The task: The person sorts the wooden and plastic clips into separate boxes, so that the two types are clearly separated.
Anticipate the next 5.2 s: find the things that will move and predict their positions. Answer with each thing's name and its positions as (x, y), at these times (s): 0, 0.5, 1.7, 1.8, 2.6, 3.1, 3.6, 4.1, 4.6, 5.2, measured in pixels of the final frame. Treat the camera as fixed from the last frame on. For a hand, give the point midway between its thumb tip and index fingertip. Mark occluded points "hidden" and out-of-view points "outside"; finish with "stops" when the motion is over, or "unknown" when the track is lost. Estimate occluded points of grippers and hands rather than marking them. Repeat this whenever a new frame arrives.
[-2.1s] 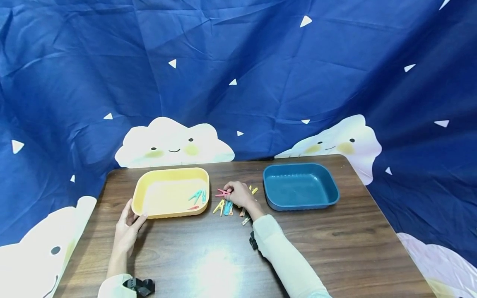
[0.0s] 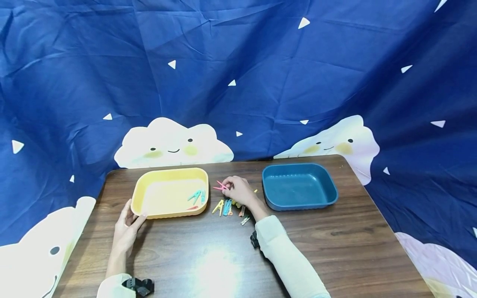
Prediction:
red plastic clip: (221, 187) (218, 187) (209, 188) (208, 188) (200, 189) (196, 193) (194, 204) stops
right hand: (228, 189) (225, 189) (216, 189) (215, 189) (208, 190) (203, 193) (204, 194) (213, 186) (220, 188) (223, 204)

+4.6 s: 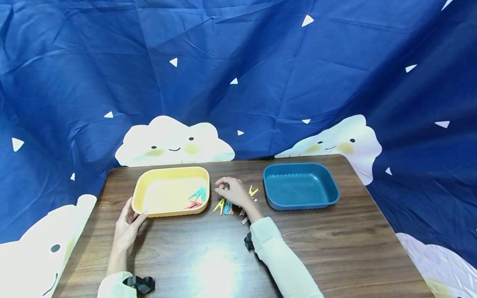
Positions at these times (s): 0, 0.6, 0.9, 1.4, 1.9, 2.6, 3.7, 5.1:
yellow plastic clip: (220, 205) (220, 205) (220, 203) (219, 198) (220, 193) (218, 188) (212, 188) (202, 199)
right hand: (221, 187) (224, 203) (224, 203) (227, 198) (228, 195) (226, 190) (218, 189) (209, 193)

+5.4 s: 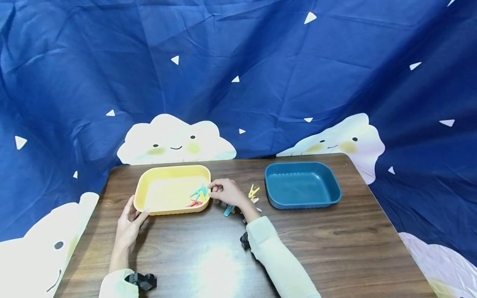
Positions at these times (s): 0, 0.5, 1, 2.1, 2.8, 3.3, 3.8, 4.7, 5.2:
yellow plastic clip: hidden (241, 203) (241, 203) (239, 197) (239, 196) (238, 191) (232, 190) (218, 188) (212, 188)
right hand: (215, 191) (224, 186) (235, 189) (241, 197) (241, 195) (238, 191) (232, 188) (218, 185) (211, 188)

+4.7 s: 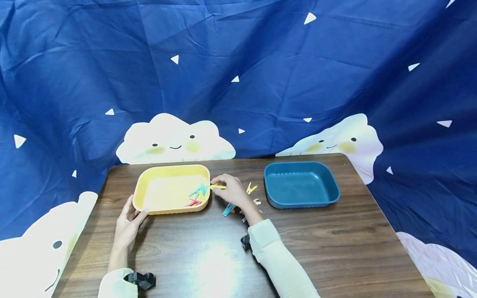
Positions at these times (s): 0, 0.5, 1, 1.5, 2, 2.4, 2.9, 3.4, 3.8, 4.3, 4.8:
yellow plastic clip: (218, 187) (212, 188) (206, 190) (200, 198) stops
right hand: (218, 185) (211, 187) (206, 189) (206, 187) (214, 186) (220, 187) (232, 183) (242, 183) (246, 183) (249, 185) (249, 186)

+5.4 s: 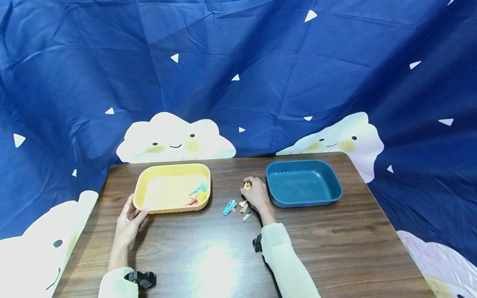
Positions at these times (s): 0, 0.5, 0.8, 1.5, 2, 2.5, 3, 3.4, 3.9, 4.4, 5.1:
yellow plastic clip: (247, 185) (244, 185) (239, 184) (227, 185) (219, 184) (212, 184) (205, 183) (202, 187) (199, 190) (194, 200) (194, 200)
right hand: (248, 184) (244, 183) (239, 183) (228, 184) (219, 182) (213, 182) (204, 183) (202, 186) (201, 189) (205, 190) (228, 188)

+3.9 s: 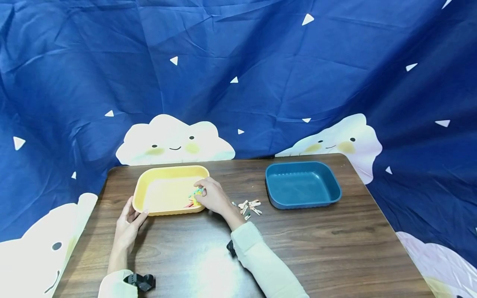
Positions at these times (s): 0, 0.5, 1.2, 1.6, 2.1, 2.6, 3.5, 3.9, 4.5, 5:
yellow plastic clip: (198, 192) (193, 202) stops
blue plastic clip: (227, 211) (227, 211) (227, 211) (227, 211) (228, 207) (227, 205) (224, 200) (222, 197) (215, 191) (208, 190)
right hand: (200, 190) (204, 191) (227, 190) (230, 201) (232, 207) (232, 208) (228, 202) (226, 199) (219, 192) (212, 192)

